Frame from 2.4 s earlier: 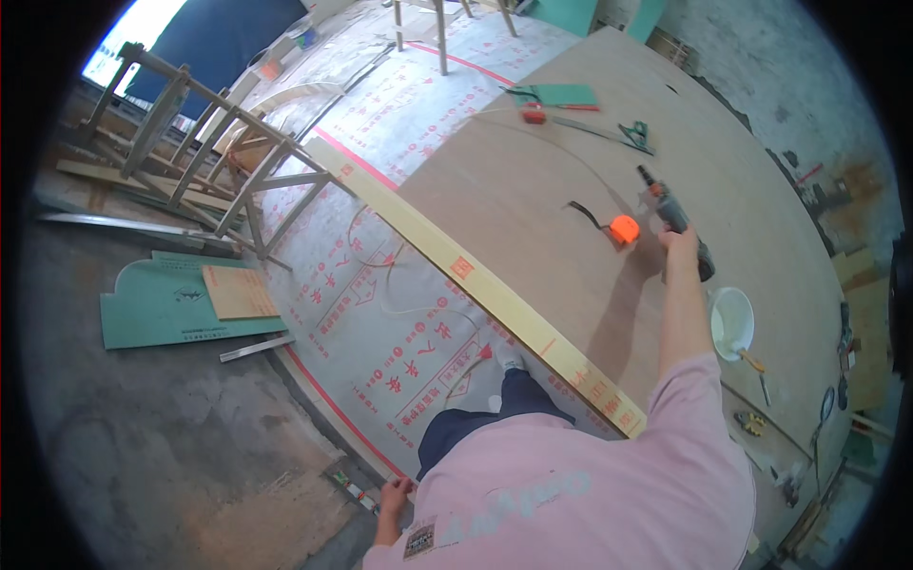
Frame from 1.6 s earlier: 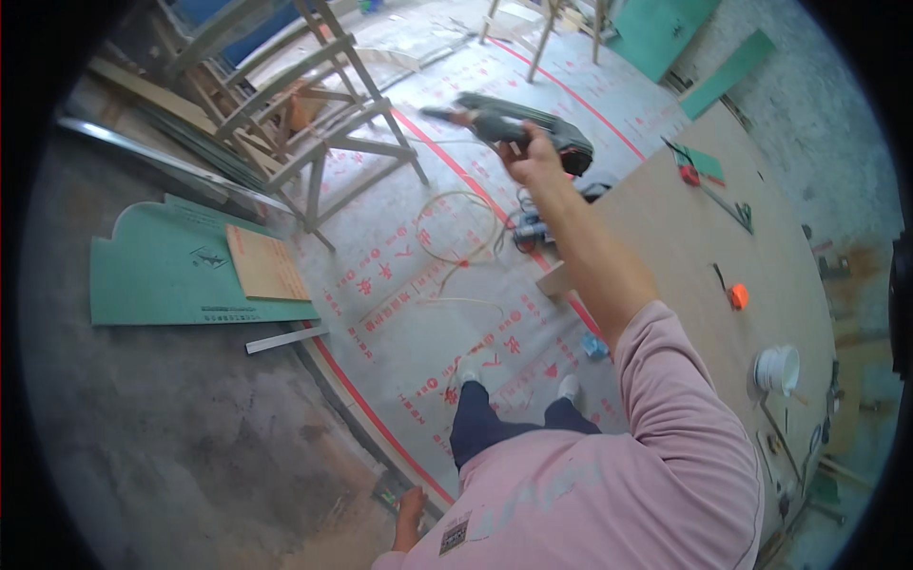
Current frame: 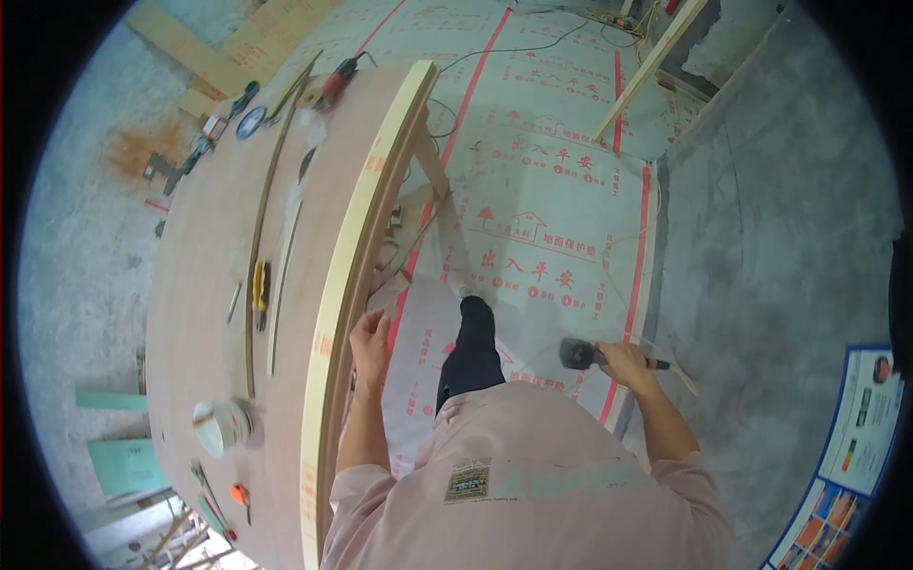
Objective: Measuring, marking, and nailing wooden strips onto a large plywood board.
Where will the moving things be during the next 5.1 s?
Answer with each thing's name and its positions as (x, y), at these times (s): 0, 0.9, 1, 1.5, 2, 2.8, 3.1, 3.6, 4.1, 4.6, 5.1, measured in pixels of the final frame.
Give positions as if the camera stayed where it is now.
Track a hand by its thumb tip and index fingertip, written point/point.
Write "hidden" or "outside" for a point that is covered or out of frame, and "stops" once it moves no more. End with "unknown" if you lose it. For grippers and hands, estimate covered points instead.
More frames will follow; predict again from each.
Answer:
grey pneumatic nail gun: (593, 355) (609, 177) (598, 154) (586, 123) (597, 135) (583, 120) (576, 103) (494, 15) (463, 44) (444, 43) (447, 47)
long pale wooden strip with red print: (327, 342) (376, 153) (376, 147) (384, 114) (381, 119) (386, 112) (383, 114) (380, 122) (373, 129) (372, 140) (371, 141)
left hand: (385, 319)/(383, 313) (422, 113)/(408, 101) (422, 115)/(408, 101) (439, 84)/(433, 75) (440, 89)/(435, 81) (440, 87)/(435, 79) (441, 87)/(436, 79) (437, 95)/(421, 81) stops
right hand: (605, 363)/(600, 352) (612, 190)/(611, 183) (603, 161)/(601, 156) (589, 127)/(586, 126) (597, 139)/(596, 137) (585, 122)/(586, 123) (581, 105)/(579, 105) (510, 19)/(502, 15) (475, 46)/(469, 41) (456, 47)/(454, 51) (455, 51)/(452, 58)

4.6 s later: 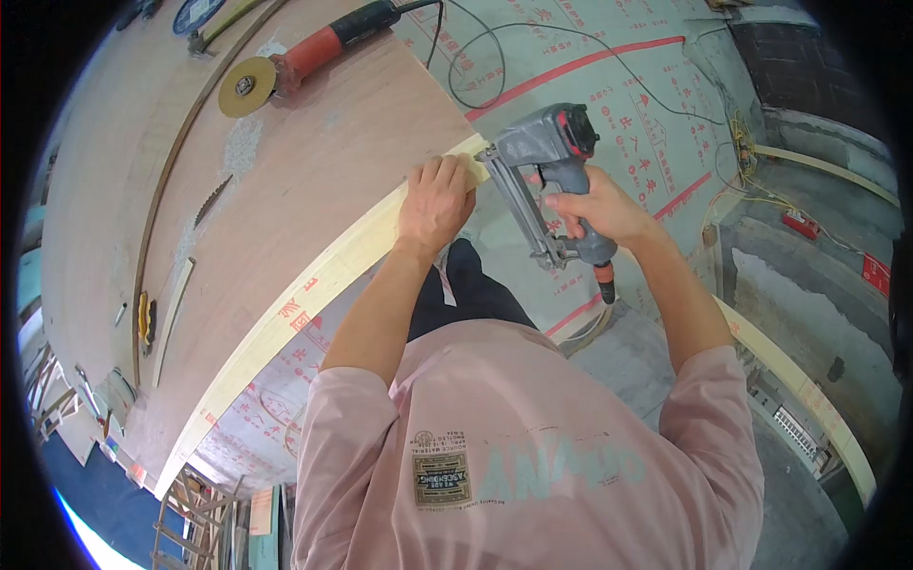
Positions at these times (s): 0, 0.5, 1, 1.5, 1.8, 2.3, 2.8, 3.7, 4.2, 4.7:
grey pneumatic nail gun: (548, 160) (546, 159) (545, 160) (559, 169) (555, 174) (561, 181) (592, 273) (628, 243) (573, 224) (487, 213)
long pale wooden strip with red print: (291, 316) (290, 316) (291, 318) (291, 316) (292, 316) (290, 317) (413, 218) (297, 313) (282, 325) (285, 324)
left hand: (469, 191)/(467, 156) (470, 190)/(469, 157) (471, 192)/(464, 151) (468, 192)/(462, 154) (469, 194)/(462, 152) (476, 206)/(467, 141) (476, 173)/(481, 157) (394, 230)/(384, 195) (391, 244)/(375, 214) (405, 244)/(388, 214)
right hand: (548, 202)/(541, 191) (542, 196)/(529, 183) (542, 198)/(540, 193) (557, 207)/(559, 207) (549, 213)/(548, 210) (560, 225)/(556, 219) (583, 289)/(584, 287) (640, 265)/(636, 243) (564, 271)/(574, 255) (483, 259)/(501, 248)

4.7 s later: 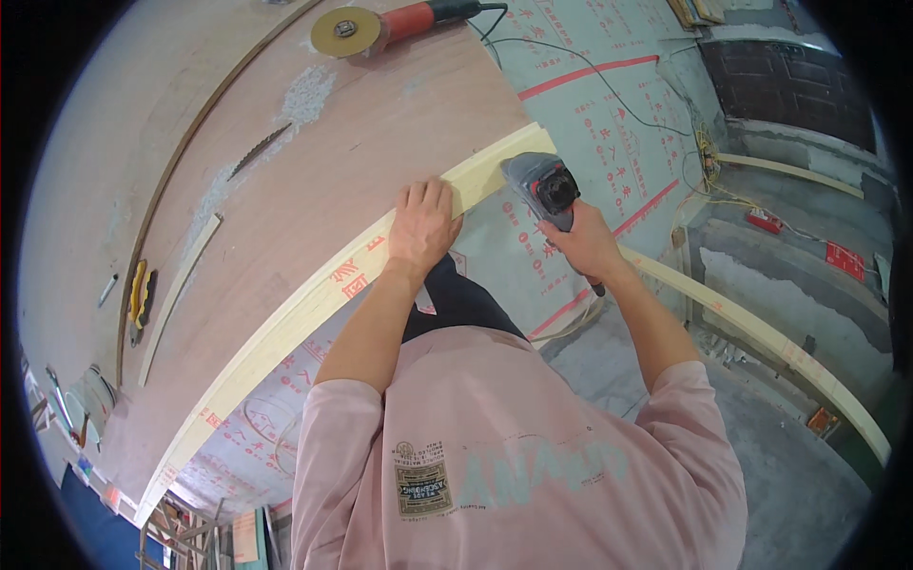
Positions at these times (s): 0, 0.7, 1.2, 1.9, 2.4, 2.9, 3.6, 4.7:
grey pneumatic nail gun: (545, 188) (537, 211) (541, 229) (488, 229) (521, 225) (541, 246) (508, 230) (482, 248)
long pale wooden strip with red print: (321, 299) (320, 302) (314, 303) (300, 316) (300, 313) (276, 334) (295, 319) (289, 325)
left hand: (457, 217)/(446, 186) (456, 221)/(447, 185) (444, 227)/(434, 194) (418, 247)/(408, 213) (443, 230)/(438, 193) (346, 301)/(332, 264) (410, 248)/(398, 221) (415, 250)/(402, 222)
right hand: (544, 226)/(553, 220) (548, 244)/(551, 225) (547, 264)/(551, 247) (500, 267)/(505, 245) (515, 267)/(525, 257) (532, 284)/(543, 279) (506, 267)/(521, 262) (492, 283)/(500, 259)

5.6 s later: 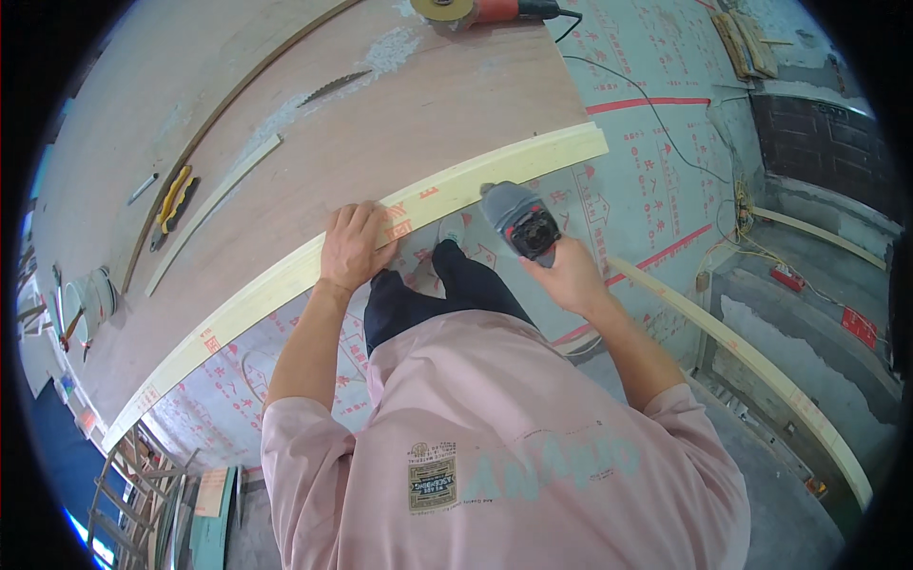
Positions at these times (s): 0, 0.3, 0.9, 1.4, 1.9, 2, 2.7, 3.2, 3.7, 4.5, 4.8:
grey pneumatic nail gun: (522, 222) (469, 235) (474, 243) (485, 263) (417, 259) (415, 260) (412, 282) (440, 305) (358, 293) (352, 319) (333, 336)
long pale wooden strip with red print: (292, 275) (273, 290) (268, 295) (260, 299) (246, 312) (244, 314) (241, 316) (215, 334) (223, 334) (226, 334) (216, 336)
left hand: (392, 240)/(383, 212) (403, 241)/(394, 214) (406, 237)/(398, 217) (364, 262)/(354, 229) (349, 269)/(337, 239) (350, 269)/(339, 240) (352, 266)/(342, 238) (282, 303)/(266, 275) (293, 304)/(280, 282) (294, 303)/(282, 280) (265, 323)/(249, 296)
right hand: (526, 261)/(531, 240) (475, 273)/(481, 248) (476, 280)/(485, 260) (480, 304)/(494, 287) (423, 300)/(432, 279) (419, 300)/(428, 278) (419, 320)/(431, 290) (444, 341)/(452, 315) (357, 332)/(370, 314) (356, 356)/(364, 333) (336, 372)/(345, 349)

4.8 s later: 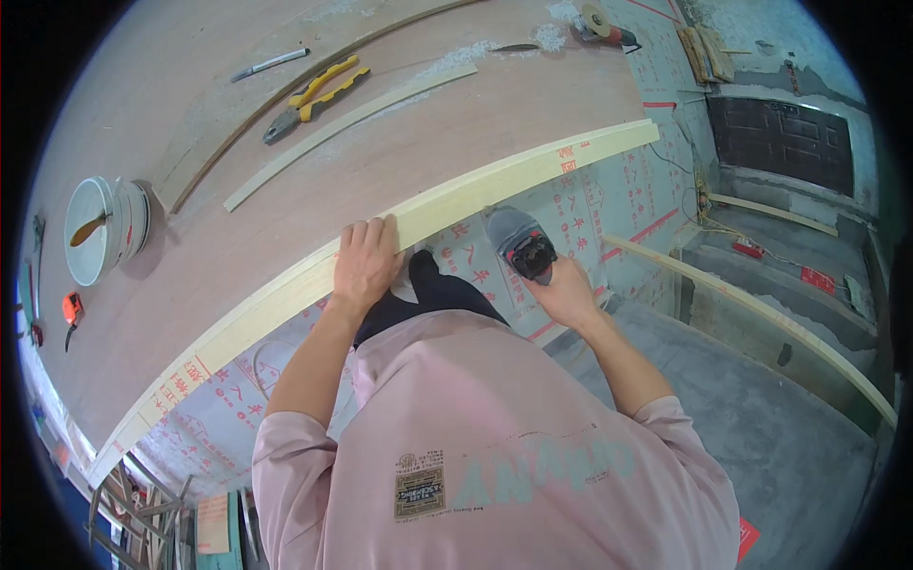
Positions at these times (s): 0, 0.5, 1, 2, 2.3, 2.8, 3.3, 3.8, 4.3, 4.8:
grey pneumatic nail gun: (522, 245) (471, 244) (475, 254) (426, 265) (420, 270) (420, 287) (411, 305) (351, 315) (351, 319) (368, 339)
long pale wooden strip with red print: (325, 271) (320, 274) (320, 273) (292, 289) (285, 299) stops
left hand: (404, 251)/(395, 215) (401, 253)/(393, 221) (402, 251)/(394, 219) (347, 285)/(334, 256) (346, 282)/(336, 267) (347, 282)/(337, 261) (287, 321)/(271, 289) stops
right hand: (527, 279)/(530, 259) (484, 277)/(490, 256) (487, 288)/(493, 264) (436, 306)/(442, 284) (425, 308)/(432, 286) (430, 322)/(435, 295) (416, 344)/(424, 315) (363, 349)/(368, 320) (363, 353)/(372, 325) (386, 367)/(394, 339)

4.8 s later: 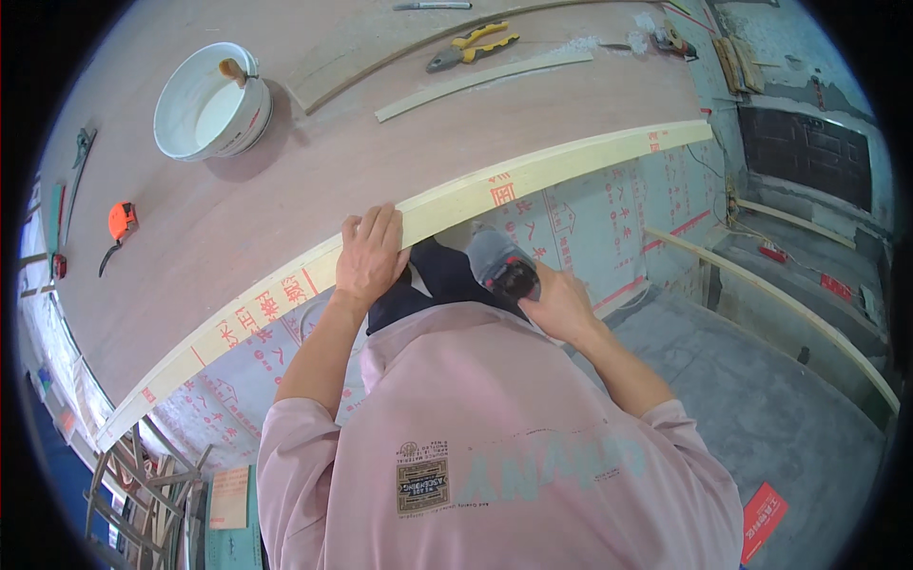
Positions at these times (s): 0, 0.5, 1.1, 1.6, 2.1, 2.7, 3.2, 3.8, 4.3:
grey pneumatic nail gun: (504, 266) (553, 260) (515, 243) (507, 221) (506, 239) (467, 261) (432, 262) (440, 283) (387, 295)
long pale wooden strip with red print: (417, 218) (428, 213) (440, 202) (431, 206) (434, 208) (415, 214) (410, 213) (408, 216) (400, 219)
left hand: (405, 247)/(399, 210) (376, 260)/(372, 228) (399, 242)/(396, 207) (409, 244)/(404, 211) (411, 244)/(406, 214) (339, 279)/(329, 243) (340, 278)/(332, 245) (341, 278)/(333, 242) (301, 294)/(292, 266)
right hand: (521, 294)/(528, 269) (559, 290)/(564, 268) (523, 275)/(530, 252) (499, 260)/(512, 248) (506, 274)/(515, 256) (470, 299)/(479, 275) (443, 302)/(451, 270) (447, 321)/(454, 289) (400, 331)/(411, 302)

